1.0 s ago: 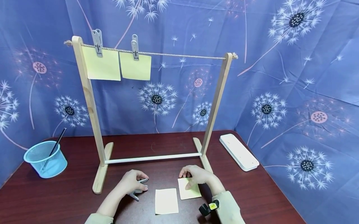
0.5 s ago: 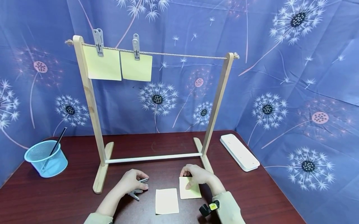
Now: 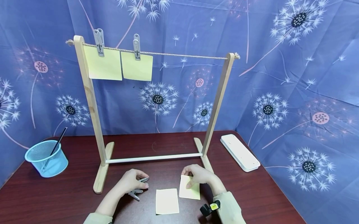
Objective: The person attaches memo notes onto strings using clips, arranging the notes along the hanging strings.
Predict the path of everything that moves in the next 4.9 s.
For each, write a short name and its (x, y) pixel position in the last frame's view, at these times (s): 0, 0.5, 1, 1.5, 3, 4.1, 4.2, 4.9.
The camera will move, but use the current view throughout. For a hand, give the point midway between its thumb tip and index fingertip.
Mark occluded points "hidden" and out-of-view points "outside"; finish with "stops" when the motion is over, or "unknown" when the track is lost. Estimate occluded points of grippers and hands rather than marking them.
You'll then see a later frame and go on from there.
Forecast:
yellow memo note: (190, 187) (190, 187) (191, 186) (190, 180) (185, 174) (183, 172) (183, 171) (181, 162)
gray clothespin: (144, 180) (142, 180) (140, 179) (138, 175) (139, 173) (140, 167) (140, 166) (142, 154)
left hand: (150, 183) (149, 180) (147, 176) (145, 171) (144, 168) (144, 163) (144, 162) (145, 149)
right hand: (187, 183) (188, 183) (190, 182) (189, 175) (186, 169) (186, 167) (186, 167) (185, 158)

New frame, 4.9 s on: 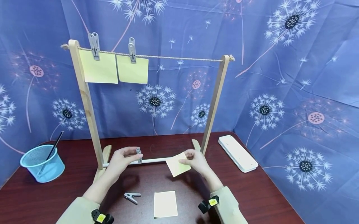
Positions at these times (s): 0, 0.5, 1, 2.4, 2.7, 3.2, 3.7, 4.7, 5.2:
yellow memo note: (178, 164) (176, 152) (174, 136) (166, 84) (166, 77) (163, 73) stops
gray clothespin: (139, 156) (143, 141) (151, 122) (160, 41) (160, 32) (163, 41) (165, 45) (166, 50) (165, 51)
left hand: (143, 151) (145, 137) (154, 118) (166, 39) (164, 28) (167, 33) (170, 35) (172, 39) (170, 42)
right hand: (182, 160) (180, 149) (178, 132) (174, 78) (173, 71) (169, 67) stops

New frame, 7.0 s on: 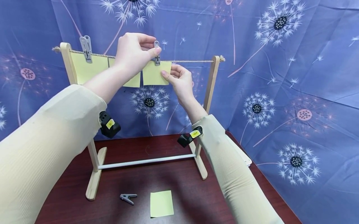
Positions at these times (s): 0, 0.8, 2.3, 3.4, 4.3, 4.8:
left hand: (160, 43) (153, 47) (139, 123) (136, 173) (134, 188) (134, 194)
right hand: (165, 69) (169, 72) (171, 114) (164, 165) (161, 179) (162, 191)

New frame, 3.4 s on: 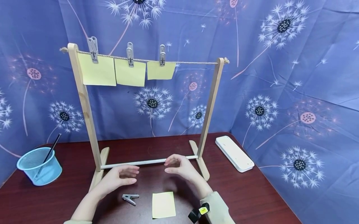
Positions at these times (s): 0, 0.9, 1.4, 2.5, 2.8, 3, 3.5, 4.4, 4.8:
yellow memo note: (164, 205) (164, 205) (164, 205) (164, 202) (164, 201) (165, 201) (165, 201) (165, 200) (166, 196)
gray clothespin: (130, 198) (130, 198) (130, 198) (132, 197) (133, 195) (134, 194) (135, 190) (135, 192) (137, 187)
left hand: (139, 174) (136, 189) (137, 194) (139, 201) (140, 198) (140, 196) (140, 192) (142, 188) (143, 183)
right hand: (167, 166) (164, 180) (164, 192) (165, 197) (165, 196) (165, 196) (165, 196) (166, 196) (167, 193)

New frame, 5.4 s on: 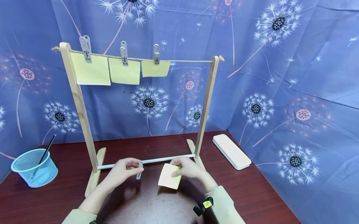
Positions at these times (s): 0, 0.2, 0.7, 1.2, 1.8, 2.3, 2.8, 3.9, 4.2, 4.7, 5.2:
yellow memo note: (170, 176) (172, 168) (179, 144) (183, 122) (185, 97) (185, 87) (184, 78) stops
gray clothespin: (140, 171) (143, 163) (155, 138) (174, 114) (178, 83) (187, 54) (189, 47) (194, 51) (190, 53) stops
left hand: (144, 166) (147, 158) (159, 136) (178, 112) (182, 80) (192, 50) (196, 42) (199, 48) (195, 47) stops
right hand: (172, 174) (175, 165) (183, 141) (186, 119) (189, 95) (190, 85) (188, 77) (189, 73) stops

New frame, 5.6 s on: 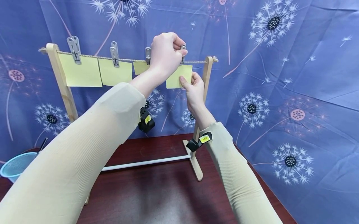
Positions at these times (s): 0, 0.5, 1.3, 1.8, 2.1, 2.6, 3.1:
right hand: (184, 75) (184, 74) (183, 74) (183, 73) (183, 73) (184, 75) (183, 83)

